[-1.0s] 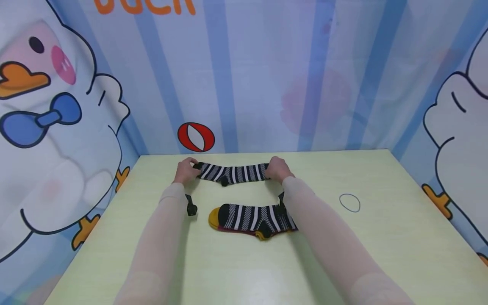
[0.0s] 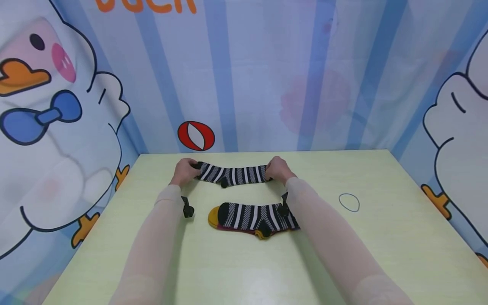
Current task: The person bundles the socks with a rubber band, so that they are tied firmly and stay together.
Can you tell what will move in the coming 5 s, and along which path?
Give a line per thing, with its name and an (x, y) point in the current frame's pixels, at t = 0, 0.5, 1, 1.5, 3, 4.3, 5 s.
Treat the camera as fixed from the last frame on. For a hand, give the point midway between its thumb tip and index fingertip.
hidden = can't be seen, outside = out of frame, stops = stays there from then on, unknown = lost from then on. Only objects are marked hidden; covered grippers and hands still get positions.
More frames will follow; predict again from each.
black and white striped sock: (231, 175) (231, 177) (232, 180) (240, 181) (273, 206) (271, 214) (271, 214)
left hand: (202, 166) (201, 166) (203, 171) (209, 170) (233, 189) (232, 202) (231, 202)
right hand: (266, 174) (264, 171) (264, 173) (271, 169) (313, 191) (312, 204) (312, 204)

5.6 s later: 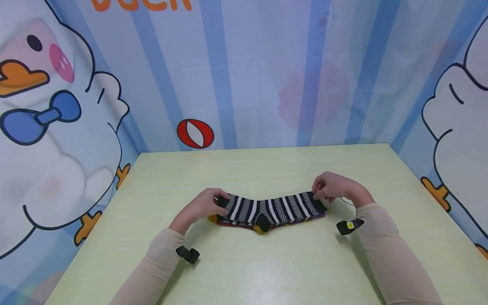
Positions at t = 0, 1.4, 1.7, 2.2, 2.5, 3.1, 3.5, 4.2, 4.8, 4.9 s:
left hand: (230, 201) (227, 204) (228, 203) (233, 196) (240, 198) (270, 200) (277, 205) (273, 212) (271, 218) (273, 220)
right hand: (308, 193) (305, 189) (305, 189) (301, 185) (303, 183) (320, 181) stops

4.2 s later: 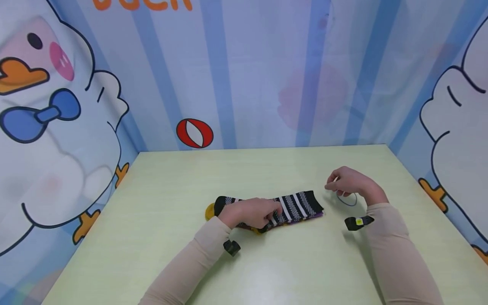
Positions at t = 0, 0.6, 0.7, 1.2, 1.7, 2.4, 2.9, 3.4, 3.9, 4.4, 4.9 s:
black and white striped sock: (282, 209) (282, 209) (282, 209) (282, 209) (282, 209) (282, 209) (270, 212) (268, 207) (261, 208) (260, 210) (264, 211)
stack of colorful socks: (271, 225) (271, 225) (271, 225) (271, 225) (271, 225) (271, 225) (269, 219) (265, 213) (257, 215) (258, 216) (263, 217)
blue rubber band: (347, 199) (347, 199) (347, 199) (347, 199) (347, 199) (345, 196) (344, 196) (340, 193) (340, 186) (363, 144) (373, 141)
left hand: (272, 212) (270, 218) (272, 220) (283, 216) (300, 209) (311, 208) (313, 210) (298, 203) (292, 202) stops
right hand: (319, 184) (319, 185) (319, 185) (321, 185) (334, 192) (337, 196) (337, 195) (336, 195) (333, 187) (357, 143) (361, 135)

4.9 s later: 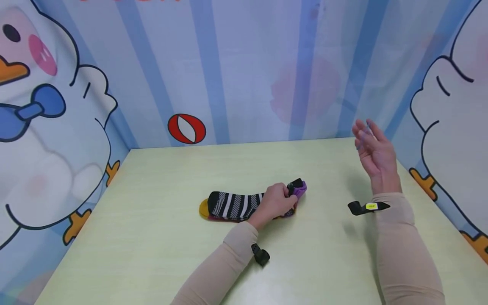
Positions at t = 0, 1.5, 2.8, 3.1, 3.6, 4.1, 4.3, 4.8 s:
stack of colorful socks: (252, 209) (260, 217) (265, 211) (266, 211) (264, 212) (242, 205) stops
blue rubber band: (364, 133) (287, 190) (287, 192) (288, 194) (288, 194) hidden hidden hidden
left hand: (287, 195) (283, 194) (280, 185) (277, 190) (277, 193) (278, 190) (280, 190) (284, 190)
right hand: (353, 127) (279, 186) (283, 192) (284, 192) (281, 183) (287, 175) (286, 180) (289, 181)

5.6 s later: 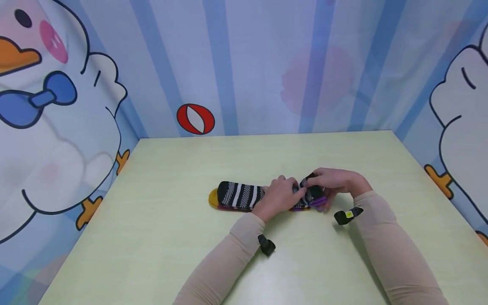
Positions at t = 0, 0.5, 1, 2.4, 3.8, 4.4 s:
black and white striped sock: (257, 194) (257, 194) (251, 193) (265, 205) stops
stack of colorful socks: (255, 199) (254, 198) (270, 207) stops
blue rubber band: hidden hidden hidden (299, 183) (300, 165) (301, 170)
left hand: (296, 184) (293, 182) (291, 180) (284, 178) (283, 177) (282, 174)
right hand: (301, 182) (298, 181) (295, 182) (301, 185) (295, 148) (286, 163)

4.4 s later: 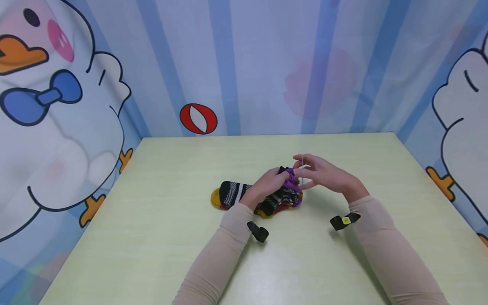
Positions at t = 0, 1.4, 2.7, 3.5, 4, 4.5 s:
black and white striped sock: (270, 202) (269, 203) (270, 205) (270, 205) (271, 202) (280, 202)
blue rubber band: (303, 170) (303, 180) (307, 173) (305, 165) (292, 178) (295, 175)
left hand: (284, 174) (281, 171) (290, 183) (290, 182) (288, 175) (291, 166)
right hand: (288, 164) (304, 172) (311, 163) (294, 159) (283, 176) (288, 175)

